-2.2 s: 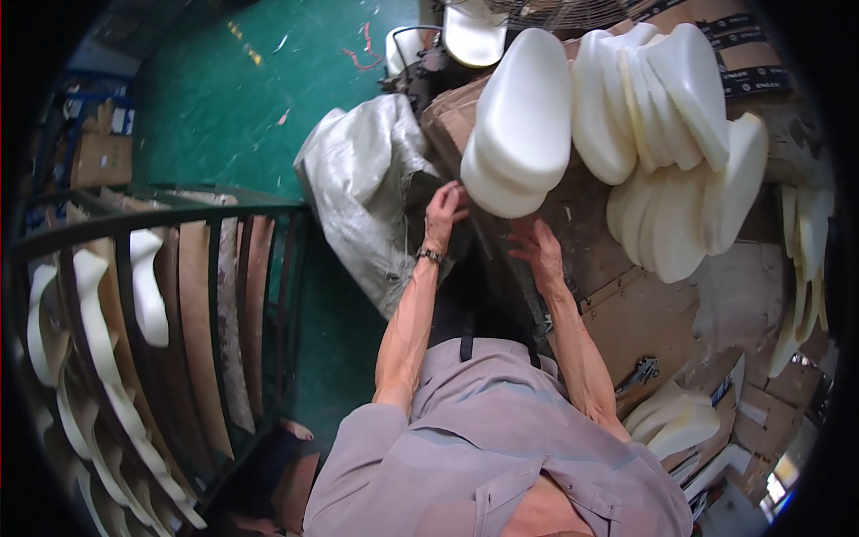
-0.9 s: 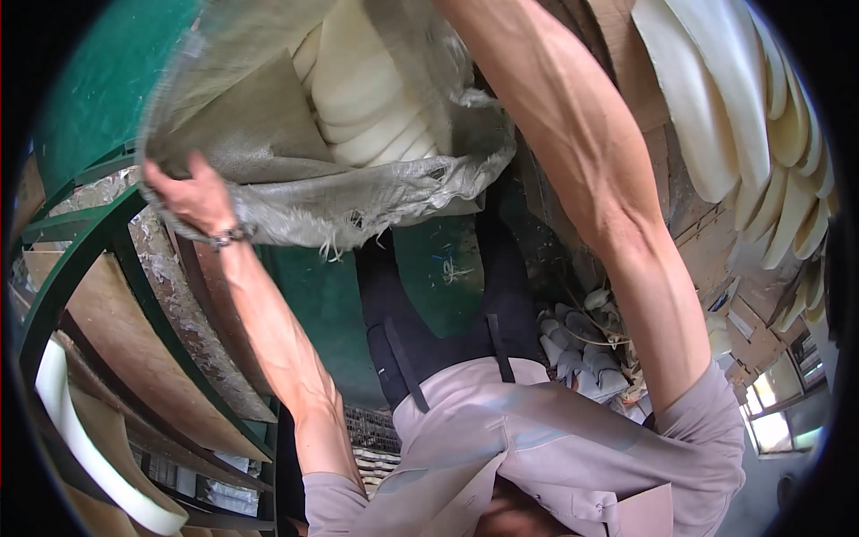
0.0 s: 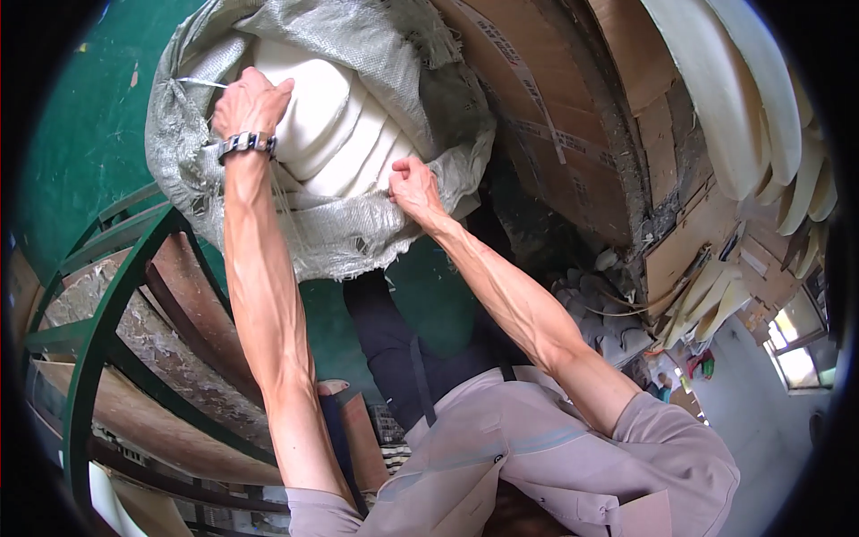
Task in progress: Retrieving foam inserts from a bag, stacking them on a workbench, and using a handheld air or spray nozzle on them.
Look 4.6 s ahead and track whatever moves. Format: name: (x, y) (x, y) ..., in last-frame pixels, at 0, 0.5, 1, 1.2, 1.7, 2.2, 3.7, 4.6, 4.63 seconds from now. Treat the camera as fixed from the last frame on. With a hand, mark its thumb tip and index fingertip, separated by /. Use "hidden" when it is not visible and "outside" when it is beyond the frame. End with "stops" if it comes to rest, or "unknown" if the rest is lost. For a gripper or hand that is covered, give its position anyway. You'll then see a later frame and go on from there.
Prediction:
gray woven sack: (319, 134) (380, 122) stops
metal spray gun with green collar: (726, 248) (726, 248) (726, 248) (726, 248) (726, 248) (726, 248) (702, 250) hidden hidden
white foam insert: (309, 105) (309, 105) (312, 110) (307, 125) (341, 290) (509, 536) (766, 267) (759, 290) (758, 287)
white foam insert: (333, 132) (333, 132) (323, 132) (313, 143) (292, 216) (354, 321) hidden hidden hidden
white foam insert: (353, 148) (353, 148) (343, 147) (335, 159) (333, 223) (387, 297) hidden hidden hidden
white foam insert: (374, 160) (374, 160) (368, 158) (363, 172) (404, 247) (486, 345) hidden hidden hidden
white foam insert: (393, 162) (393, 162) (392, 161) (389, 180) (464, 263) (603, 315) hidden hidden hidden
left hand: (295, 75)/(258, 86) (251, 42)/(200, 48) (286, 51)/(248, 54) (297, 59)/(282, 64) (240, 340)/(307, 241) (437, 470)/(468, 402) (733, 283)/(754, 246) (728, 302)/(744, 253) (727, 301)/(743, 253)
right hand: (396, 168)/(395, 164) (401, 152)/(401, 158) (359, 149)/(351, 144) (379, 163)/(377, 154) (502, 366)/(484, 321) (616, 468)/(641, 463) (685, 253)/(695, 249) (715, 300)/(708, 275) (713, 299)/(704, 273)

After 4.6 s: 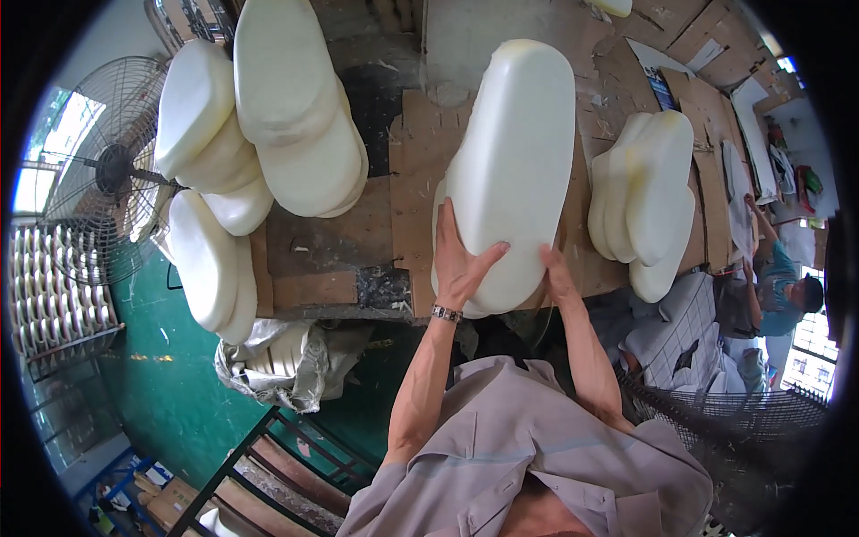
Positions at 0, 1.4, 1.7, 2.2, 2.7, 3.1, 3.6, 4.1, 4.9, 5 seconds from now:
metal spray gun with green collar: hidden (613, 384) (628, 419) (625, 438) (636, 443) (634, 444) (629, 450) (618, 462) (626, 454) (623, 460)
white foam insert: (518, 172) (507, 186) stops
left hand: (505, 248)/(445, 202) (464, 257)/(430, 236) (469, 249)/(428, 229) (475, 275)/(429, 248) (473, 281)/(431, 250) (473, 292)/(437, 262) (474, 291)/(439, 268) (468, 294)/(440, 265) (447, 287)/(435, 268) (450, 283)/(437, 266)
right hand: (544, 241)/(533, 224) (617, 401)/(625, 389) (622, 442)/(645, 414) (617, 456)/(648, 428) (627, 460)/(656, 435) (628, 459)/(652, 433) (622, 465)/(645, 440) (617, 470)/(635, 451) (622, 468)/(635, 446) (625, 467)/(640, 445)

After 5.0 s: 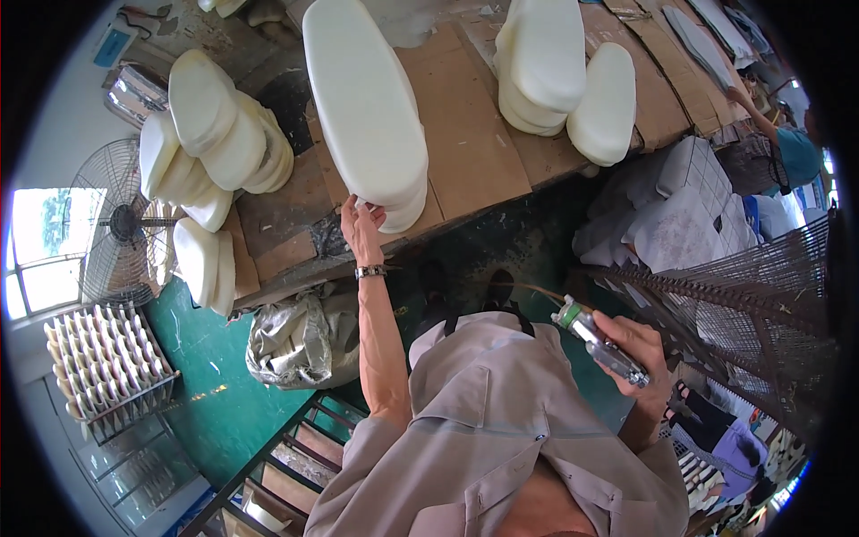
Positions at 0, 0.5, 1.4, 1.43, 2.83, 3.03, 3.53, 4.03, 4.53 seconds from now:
metal spray gun with green collar: (597, 341) (622, 297) (492, 275) (489, 275) (518, 268) (520, 277) (543, 301) (541, 338) (554, 343)
white foam insert: (364, 98) (360, 99) (145, 269) (148, 270) (190, 265) stops
left hand: (363, 201)/(355, 194) (382, 187)/(374, 193) (190, 303)/(183, 297) (184, 304)/(179, 298) (374, 198)/(358, 201) (368, 196)/(358, 197) (361, 213)/(355, 199) stops
right hand: (603, 351)/(603, 306) (618, 312)/(628, 267) (503, 288)/(487, 246) (499, 288)/(482, 246) (513, 286)/(526, 234) (513, 306)/(522, 252) (540, 320)/(549, 271) (548, 351)/(540, 309) (555, 359)/(551, 316)

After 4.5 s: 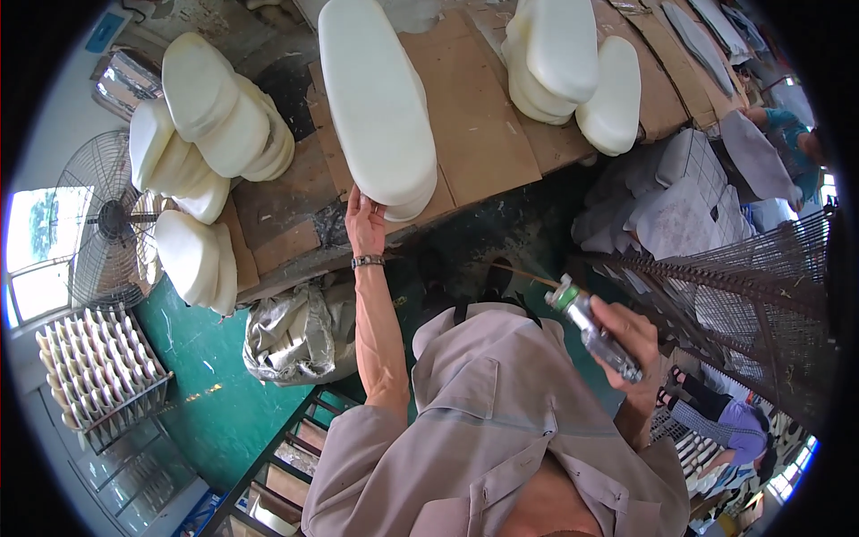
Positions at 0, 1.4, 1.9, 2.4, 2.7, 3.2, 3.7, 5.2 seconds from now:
metal spray gun with green collar: (593, 328) (516, 272) (508, 277) (534, 279) (572, 299) (592, 335) (612, 333) (609, 296)
white foam insert: (376, 99) (146, 248) (166, 247) stops
left hand: (365, 195)/(360, 181) (174, 322)/(175, 288) (150, 299)/(157, 282) (367, 204)/(368, 205) (394, 258)/(397, 265) (402, 317)/(404, 322) (406, 278)/(408, 276) (389, 192)/(370, 172)
right hand: (592, 343)/(593, 301) (526, 284)/(512, 237) (521, 290)/(506, 245) (532, 291)/(544, 238) (563, 321)/(577, 271) (597, 339)/(606, 297) (613, 345)/(617, 305) (612, 310)/(613, 264)

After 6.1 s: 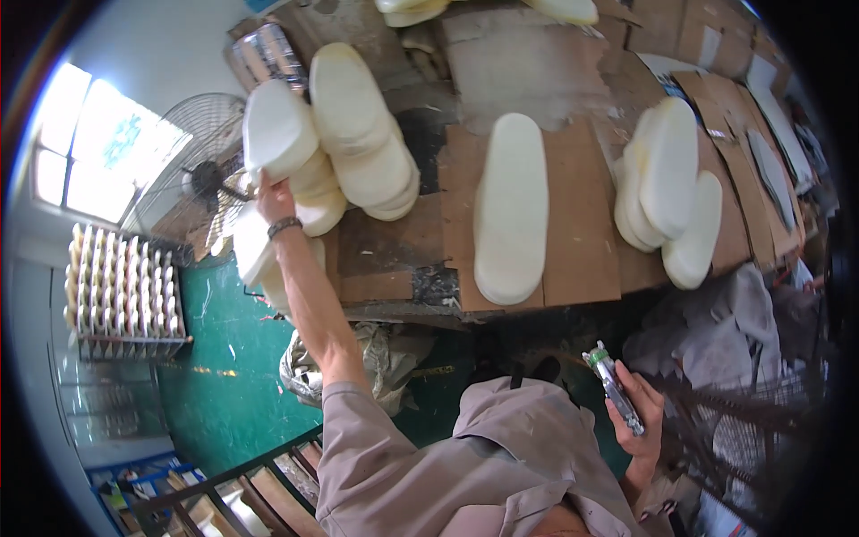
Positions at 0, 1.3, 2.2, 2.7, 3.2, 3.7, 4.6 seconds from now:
metal spray gun with green collar: (613, 387) (678, 383) (696, 384) (704, 412) (707, 414) (700, 421) (710, 392)
white foam insert: (278, 128) (304, 126) stops
white foam insert: (511, 205) (569, 197) stops
left hand: (267, 174)/(258, 168) (556, 251)/(529, 235) (539, 282)/(523, 274) (490, 398)/(485, 398) (514, 352)/(510, 349) (531, 291)/(525, 284) (546, 272)/(543, 266)
right hand: (615, 398)/(622, 361) (673, 399)/(690, 359) (688, 397)/(705, 364) (701, 420)/(716, 389) (702, 425)/(715, 394) (697, 433)/(709, 400) (704, 405)/(716, 372)

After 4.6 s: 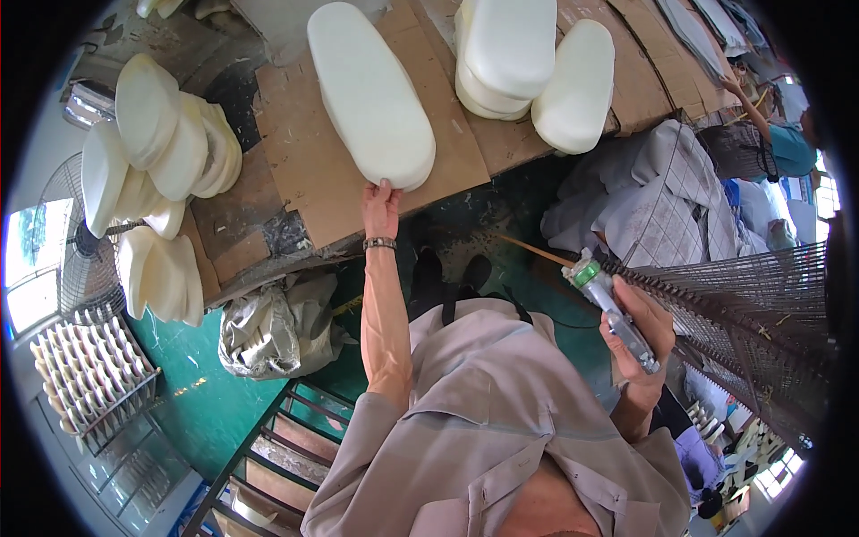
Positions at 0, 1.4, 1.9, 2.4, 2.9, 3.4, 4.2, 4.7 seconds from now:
metal spray gun with green collar: (611, 309) (602, 311) (612, 344) (586, 321) (595, 306) (592, 337) (595, 359) (613, 323)
white foam insert: (372, 94) (444, 23) (610, 67) (579, 79) stops
left hand: (384, 180)/(382, 173) (388, 138)/(401, 114) (569, 91)/(574, 87) (480, 196)/(489, 198) (382, 307)/(384, 309) (393, 280)/(394, 279) (375, 219)/(372, 210) (385, 189)/(378, 185)
right hand: (603, 328)/(616, 278) (599, 333)/(619, 282) (598, 359)/(630, 321) (584, 344)/(600, 288) (592, 319)/(605, 273) (594, 348)/(598, 307) (601, 378)/(599, 331) (606, 343)/(619, 297)

